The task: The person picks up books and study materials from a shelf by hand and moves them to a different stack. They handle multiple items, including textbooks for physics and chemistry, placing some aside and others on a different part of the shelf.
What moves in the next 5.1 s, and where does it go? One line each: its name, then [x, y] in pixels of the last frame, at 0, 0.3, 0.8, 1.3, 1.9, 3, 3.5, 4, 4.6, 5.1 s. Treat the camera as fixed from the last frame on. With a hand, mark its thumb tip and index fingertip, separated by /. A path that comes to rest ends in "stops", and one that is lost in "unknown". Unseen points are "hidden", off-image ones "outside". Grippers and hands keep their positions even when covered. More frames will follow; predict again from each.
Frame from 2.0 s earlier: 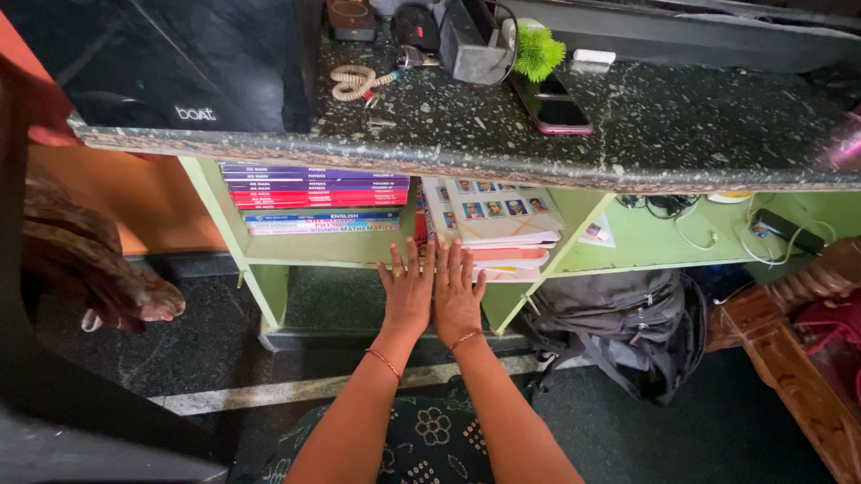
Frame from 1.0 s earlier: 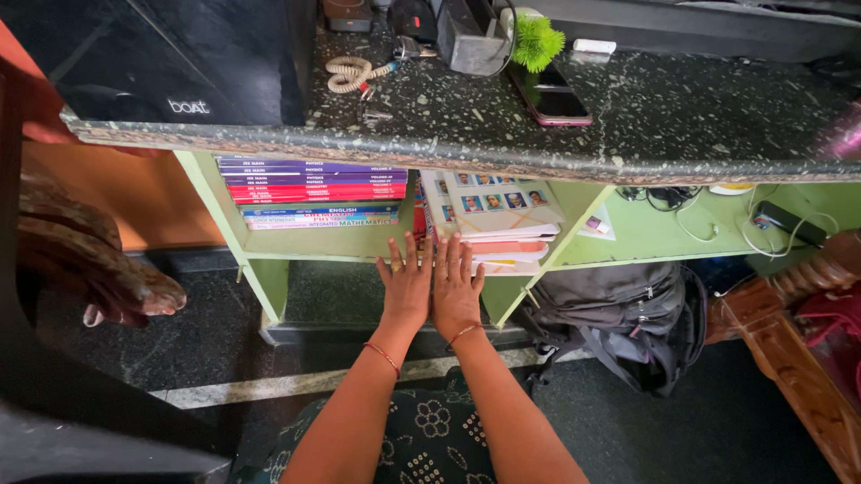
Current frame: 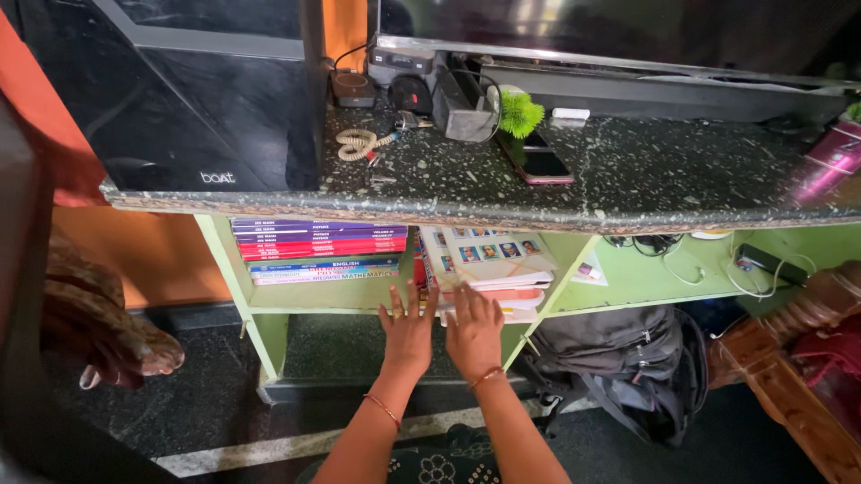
white Target notebook with portraits: [484, 242] [484, 245] [479, 259] [465, 306] [470, 373] [667, 198] [660, 178] [656, 179] [692, 314] [659, 384]
left hand: [422, 326]/[434, 286] [422, 327]/[438, 287] [423, 292]/[429, 287] [436, 347]/[428, 314] [410, 322]/[429, 315] [416, 321]/[465, 320] [423, 320]/[450, 320] [418, 322]/[437, 325] [415, 322]/[431, 325] [431, 323]/[444, 326]
right hand: [448, 319]/[458, 286] [453, 313]/[484, 268] [463, 319]/[456, 307] [498, 339]/[517, 331] [519, 377]/[506, 352] [782, 220]/[732, 218] [671, 296]/[619, 268] [705, 229]/[672, 205] [727, 422]/[724, 389] [678, 441]/[676, 418]

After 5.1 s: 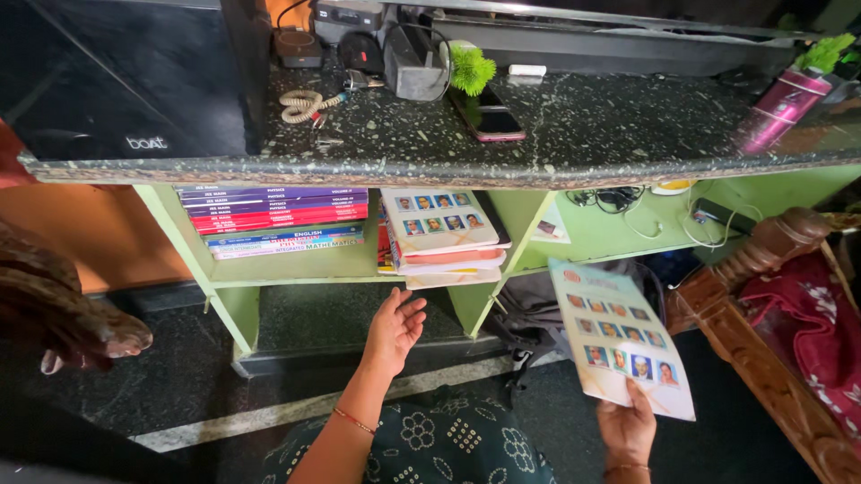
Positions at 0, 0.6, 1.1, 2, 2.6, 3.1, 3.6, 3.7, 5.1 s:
white Target notebook with portraits: [618, 333] [560, 249] [554, 240] [554, 240] [554, 240] [554, 240] hidden hidden hidden
white Target notebook with portraits: [436, 214] [436, 214] [436, 214] [435, 256] [479, 293] [626, 354] [562, 251] [559, 243] [553, 236]
dark navy notebook with orange figure: hidden hidden hidden hidden [447, 213] [447, 213] [447, 213] [447, 213] [450, 258]
left hand: [395, 291]/[410, 294] [398, 292]/[412, 295] [380, 286]/[385, 284] [416, 296]/[414, 280] [465, 345]/[474, 326] [448, 316]/[454, 295] [433, 302]/[434, 287] [424, 298]/[426, 285] [434, 310]/[431, 290]
right hand: [635, 384]/[634, 364] [553, 296]/[556, 283] [455, 271]/[460, 250] [451, 320]/[475, 290] [530, 337]/[529, 314] [683, 413]/[679, 385] [558, 300]/[565, 291] [541, 299]/[546, 290] [499, 318]/[493, 320]

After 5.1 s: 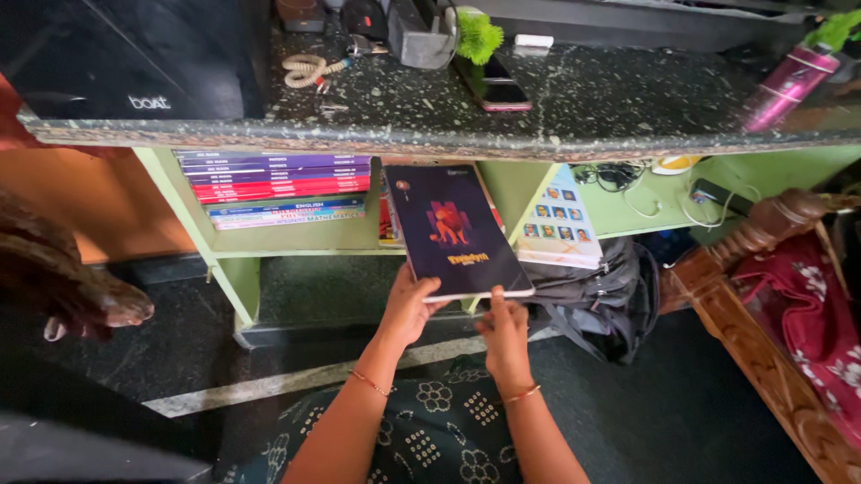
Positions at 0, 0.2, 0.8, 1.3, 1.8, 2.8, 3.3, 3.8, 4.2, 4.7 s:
dark navy notebook with orange figure: [453, 229] [467, 251] [606, 324] [567, 242] [560, 206] [560, 206] [560, 206] [560, 206] hidden hidden
pink notebook with flower design: hidden [434, 187] [434, 187] [434, 187] [434, 187] [432, 221] [471, 262] [582, 355] [628, 271] [571, 208]
left hand: [435, 281]/[432, 261] [456, 305]/[459, 285] [440, 282]/[441, 266] [437, 283]/[435, 268] [401, 264]/[403, 260] [418, 271]/[421, 274] [462, 306]/[468, 307] [439, 278]/[440, 273] [444, 281]/[441, 274] [426, 275]/[415, 271]
right hand: [499, 291]/[492, 293] [509, 293]/[501, 279] [638, 382]/[637, 370] [577, 278]/[580, 276] [479, 244]/[495, 220] [443, 304]/[451, 280] [511, 306]/[506, 292] [627, 423]/[625, 396] [651, 330]/[654, 310] [572, 253]/[580, 240]

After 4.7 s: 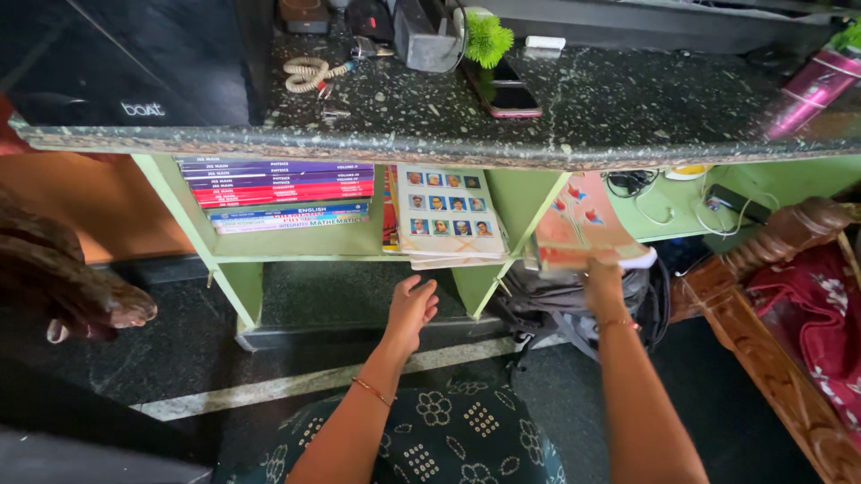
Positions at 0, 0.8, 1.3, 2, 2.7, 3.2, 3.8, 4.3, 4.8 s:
white Target notebook with portraits: [448, 206] [437, 201] [449, 220] [527, 318] [614, 267] [582, 213] stops
striped notebook with cartoon boy: hidden hidden hidden [452, 211] [452, 211] [452, 211] [456, 235] [548, 357] [622, 268]
left hand: [432, 283]/[421, 277] [420, 273]/[406, 248] [421, 271]/[410, 269] [445, 293]/[449, 302] [440, 289]/[444, 296] [434, 284]/[435, 277] [459, 303]/[456, 302] [448, 294]/[447, 288] [459, 307]/[454, 298]
right hand: [582, 261]/[590, 248] [469, 245]/[486, 227] [481, 266]/[490, 252] [548, 358]/[551, 334] [612, 307]/[621, 284] [527, 270]/[526, 279] [499, 269]/[490, 267] [600, 401]/[590, 385] [643, 307]/[640, 292]

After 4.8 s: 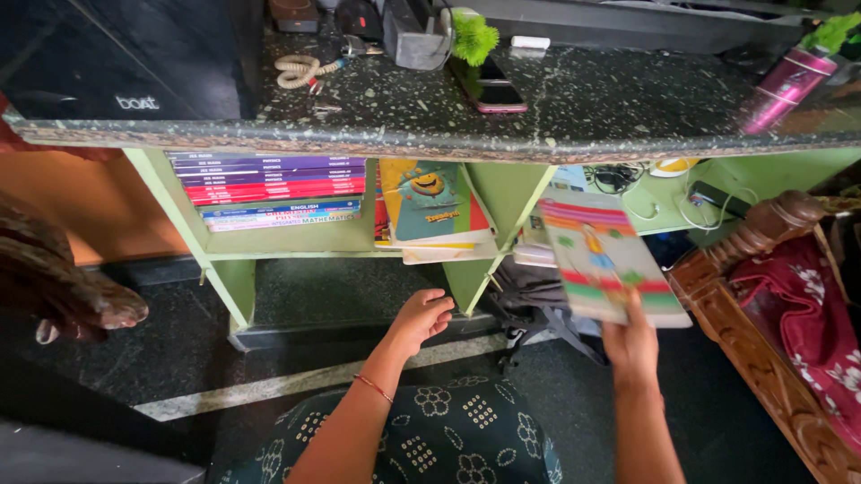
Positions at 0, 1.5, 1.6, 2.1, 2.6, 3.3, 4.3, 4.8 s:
striped notebook with cartoon boy: [605, 258] [564, 208] [564, 208] [564, 208] [564, 208] hidden hidden hidden
yellow and teal smiley notebook: [430, 198] [427, 234] [434, 241] [471, 280] [534, 312] [592, 249] [566, 199] [566, 199]
red notebook with hiker silhouette: hidden [415, 188] [415, 188] [415, 188] [415, 188] [415, 188] [419, 200] [433, 222]
left hand: [449, 301]/[444, 292] [403, 274]/[410, 271] [418, 280]/[420, 269] [481, 335]/[478, 299] [461, 299]/[463, 286] [456, 304]/[446, 291] [395, 251]/[393, 241] [415, 278]/[419, 279]
right hand: [628, 298]/[625, 284] [411, 306]/[411, 286] [441, 307]/[449, 292] [544, 331]/[524, 321] [586, 367]/[594, 339] [601, 302]/[605, 286] [417, 311]/[427, 316] [475, 263]/[467, 258]

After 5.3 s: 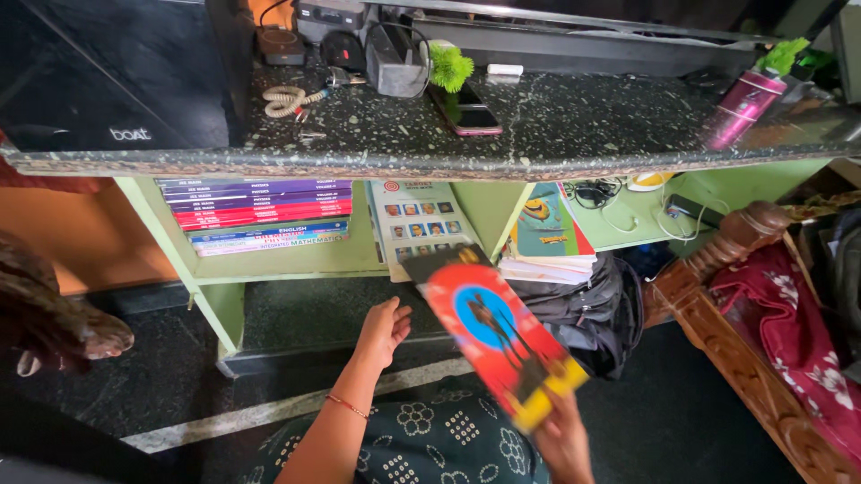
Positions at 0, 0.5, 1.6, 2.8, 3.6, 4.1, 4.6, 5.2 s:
red notebook with hiker silhouette: [496, 333] [594, 292] [542, 220] [542, 220] hidden hidden hidden hidden
white Target notebook with portraits: [422, 227] [422, 227] [420, 229] [618, 350] [547, 228] stops
cream notebook with elephant picture: hidden hidden hidden [424, 220] [424, 220] [423, 224] [426, 245] [451, 288]
left hand: [395, 299]/[400, 300] [415, 304]/[419, 304] [395, 279]/[400, 286] [424, 303]/[425, 297] [427, 308]/[418, 300] [408, 298]/[397, 292] [406, 291]/[399, 290] [412, 305]/[417, 306]
right hand: [553, 394]/[555, 370] [628, 362]/[638, 341] [420, 310]/[421, 323] [639, 418]/[636, 391] [560, 271]/[586, 263] [439, 265]/[440, 267] [457, 285]/[450, 292] [495, 331]/[496, 310]

